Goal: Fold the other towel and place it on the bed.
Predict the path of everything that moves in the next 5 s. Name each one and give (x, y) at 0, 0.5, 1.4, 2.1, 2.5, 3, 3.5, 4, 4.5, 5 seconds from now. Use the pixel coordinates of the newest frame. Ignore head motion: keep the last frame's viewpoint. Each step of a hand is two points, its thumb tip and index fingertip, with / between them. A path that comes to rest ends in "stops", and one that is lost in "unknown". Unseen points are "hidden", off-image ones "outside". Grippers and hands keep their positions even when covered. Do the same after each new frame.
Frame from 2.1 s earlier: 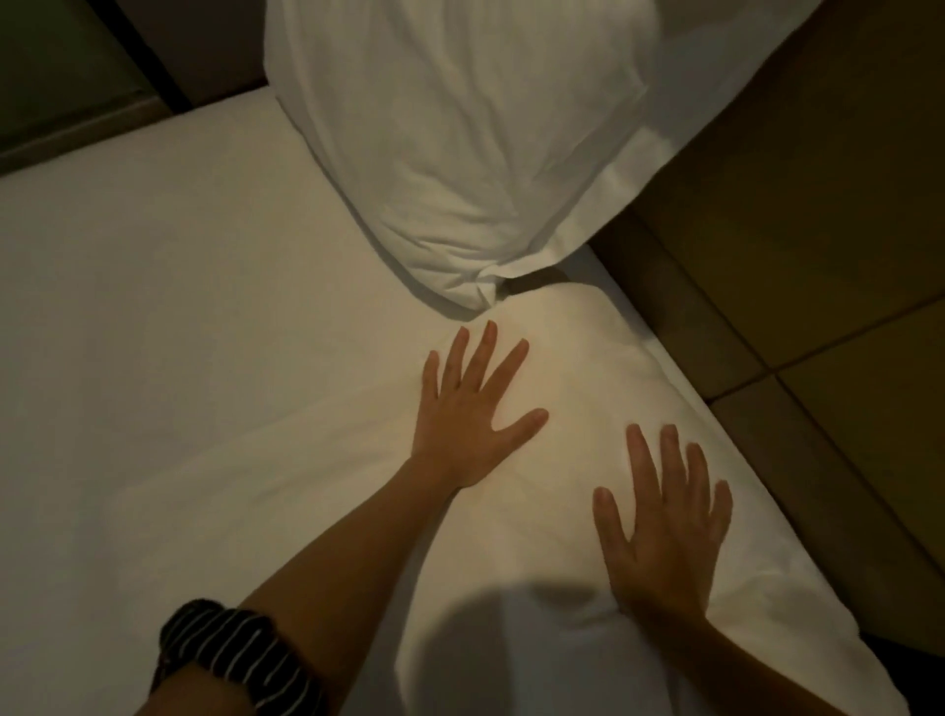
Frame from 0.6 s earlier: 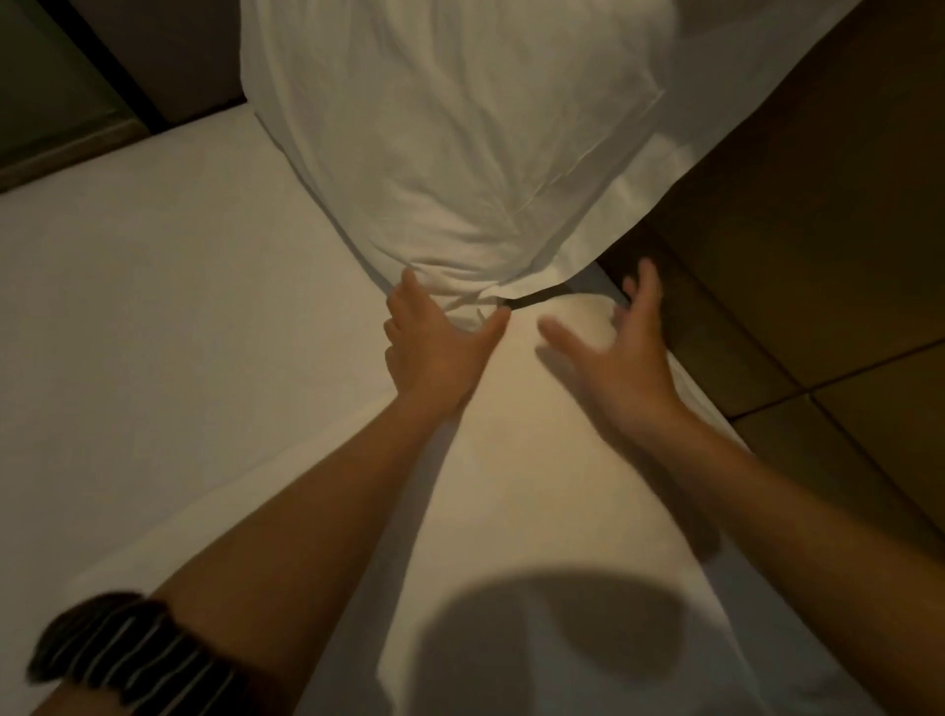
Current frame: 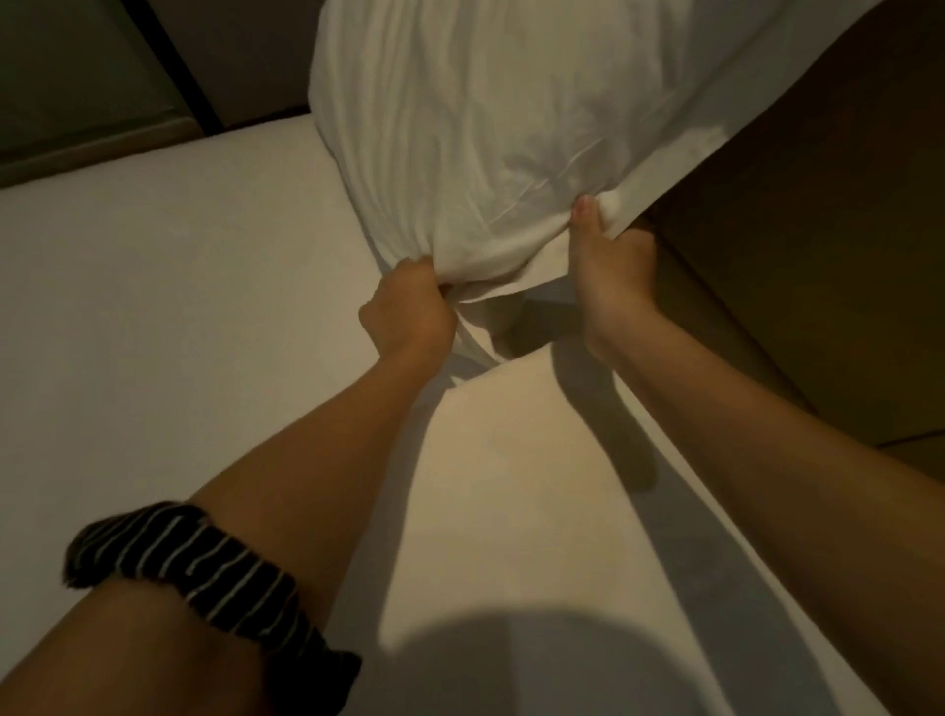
white pillow: (524, 111) (413, 227) (189, 430) (344, 391) (353, 397) (288, 408) outside outside stops
left hand: (431, 272)/(424, 270) (156, 417)/(141, 415) outside (59, 407)/(51, 380) (68, 423)/(90, 432) outside unknown
right hand: (590, 196)/(583, 221) (336, 369)/(346, 380) outside (160, 398)/(218, 356) (200, 396)/(232, 390) outside unknown

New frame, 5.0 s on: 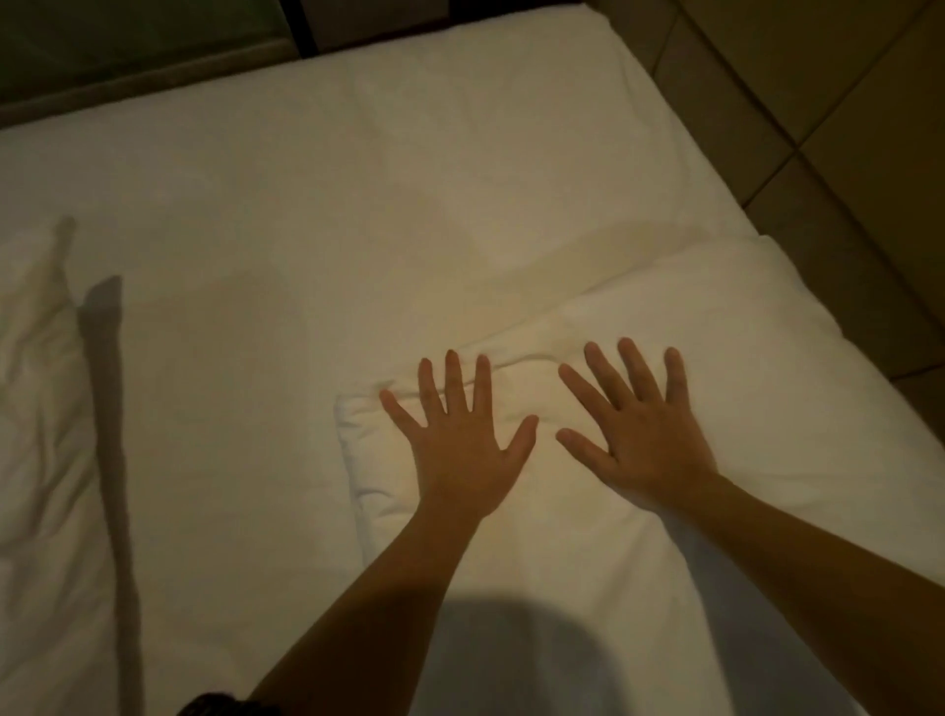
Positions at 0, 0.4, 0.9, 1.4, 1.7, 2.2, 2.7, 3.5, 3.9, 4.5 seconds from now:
folded white towel: (657, 524) (657, 524) (657, 524) (623, 478) (626, 481) (617, 484) (642, 469) (550, 246) (531, 265) (515, 242)
left hand: (530, 410)/(476, 367) (532, 414)/(478, 362) (513, 365)/(456, 359) (531, 369)/(472, 364) (536, 369)/(487, 372) (534, 366)/(486, 373) (574, 337)/(508, 348) (490, 102)/(437, 120) (475, 153)/(439, 180) (464, 129)/(429, 153)
right hand: (562, 428)/(571, 373) (557, 431)/(568, 370) (523, 350)/(536, 311) (525, 352)/(545, 347) (526, 354)/(545, 346) (524, 358)/(553, 345) (573, 335)/(623, 319) (480, 92)/(522, 98) (467, 148)/(502, 155) (457, 127)/(496, 132)

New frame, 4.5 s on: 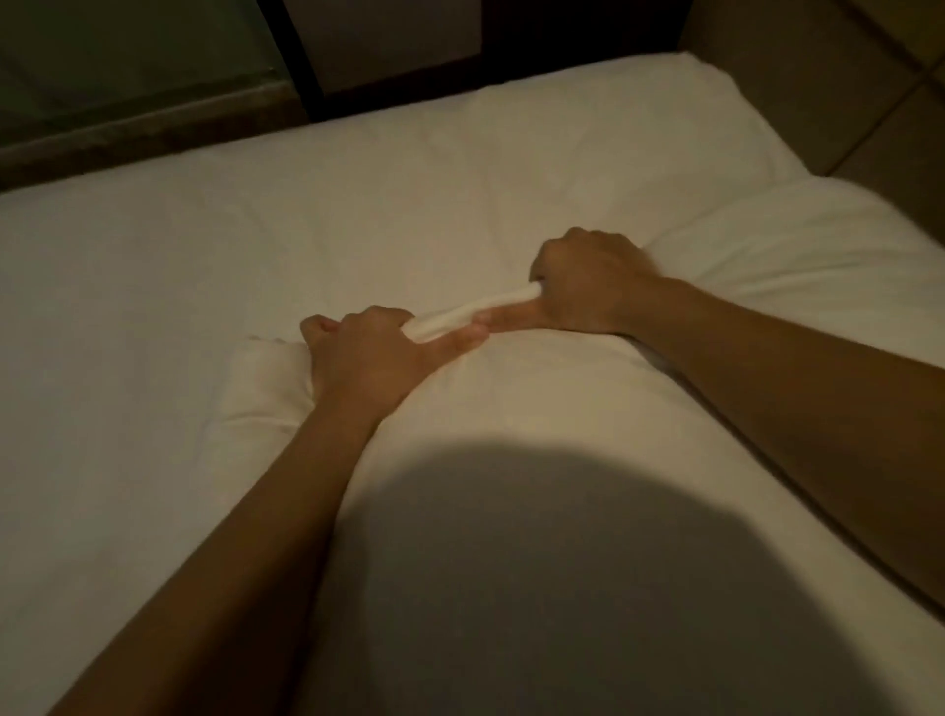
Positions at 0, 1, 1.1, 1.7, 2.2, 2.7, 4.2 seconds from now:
folded white towel: (576, 495) outside stops
left hand: (490, 314)/(424, 338) outside/(444, 511) outside/(470, 626) outside outside outside outside/(890, 442)
right hand: (476, 320)/(551, 299) (607, 574)/(612, 389) (637, 714)/(645, 464) outside outside outside (927, 253)/(903, 201)

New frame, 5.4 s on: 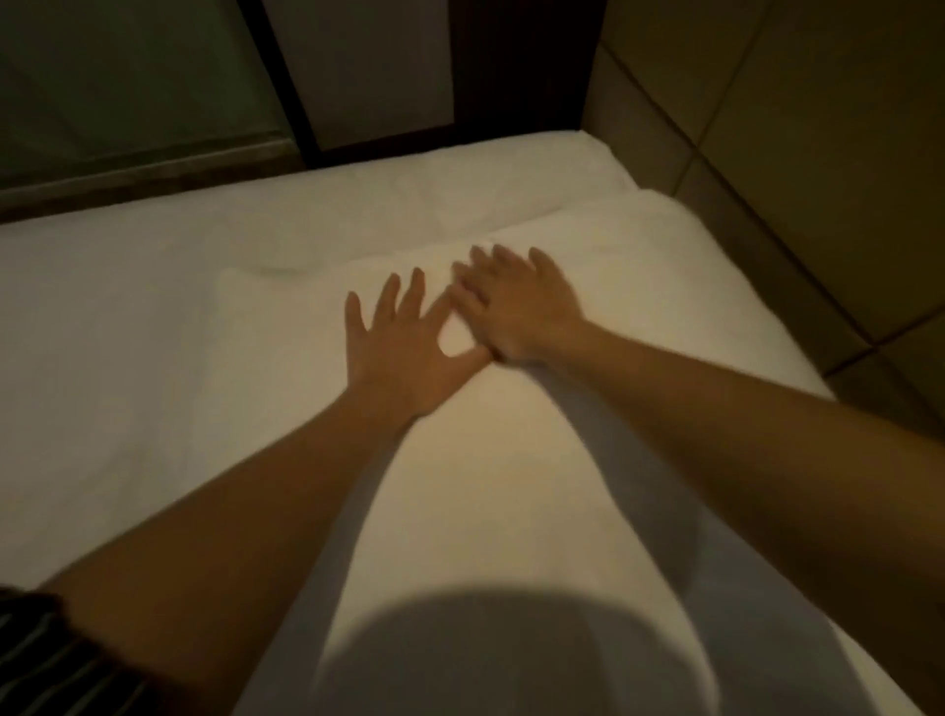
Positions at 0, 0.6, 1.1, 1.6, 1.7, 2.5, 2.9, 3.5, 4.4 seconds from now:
left hand: (476, 335)/(441, 274) (287, 365)/(239, 323) (362, 589)/(321, 520) outside/(334, 661) outside/(314, 669) unknown
right hand: (468, 280)/(466, 243) (479, 324)/(515, 273) (419, 535)/(458, 456) outside/(511, 602) outside/(552, 619) unknown

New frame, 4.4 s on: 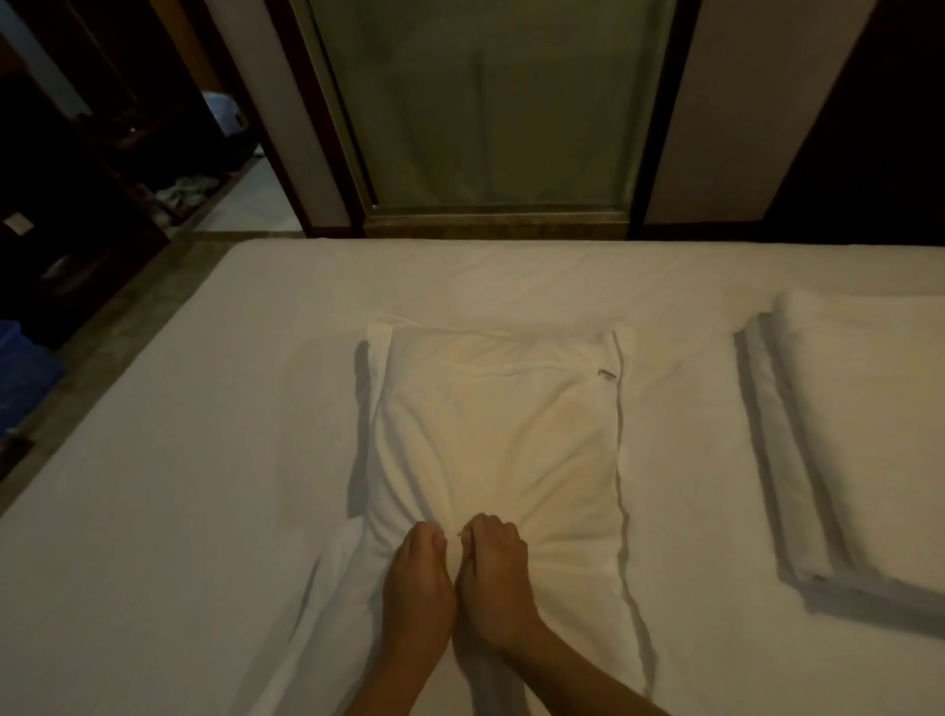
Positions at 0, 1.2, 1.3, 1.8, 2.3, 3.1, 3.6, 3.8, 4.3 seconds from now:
white pillow: (487, 531) (908, 557) (912, 515) outside outside outside outside outside outside

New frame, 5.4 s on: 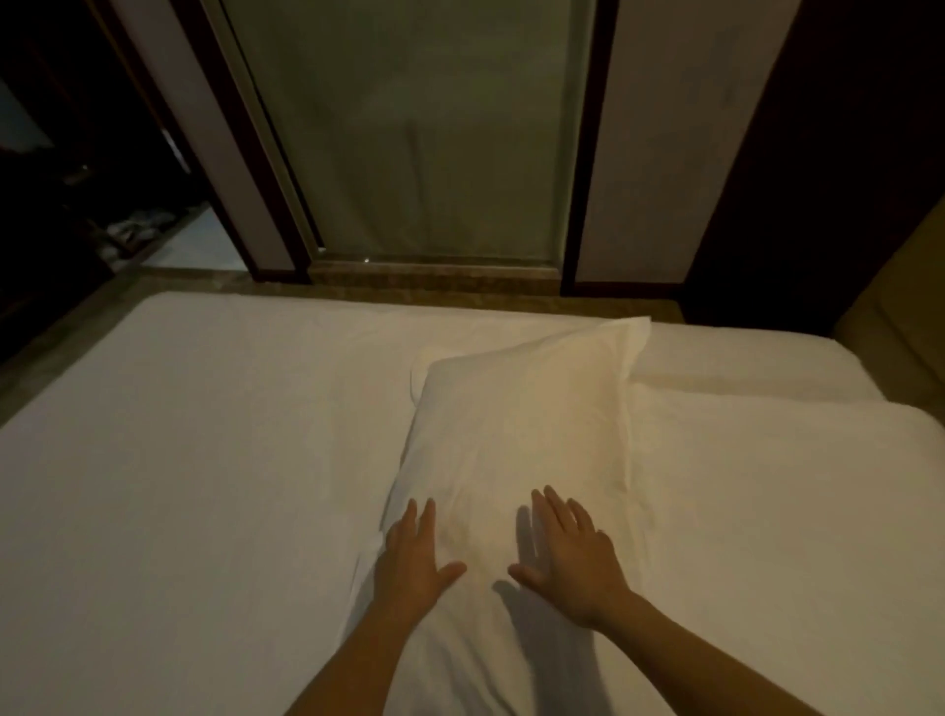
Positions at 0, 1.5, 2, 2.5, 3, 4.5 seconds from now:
white pillow: (509, 531) (665, 533) outside (944, 637) (911, 582) (934, 467)
left hand: (469, 551)/(423, 488) (667, 419)/(682, 436) outside (846, 608)/(830, 625) (884, 534)/(757, 512) (894, 444)/(882, 402)
right hand: (504, 555)/(540, 475) (804, 426)/(795, 457) outside outside outside (940, 462)/(927, 426)

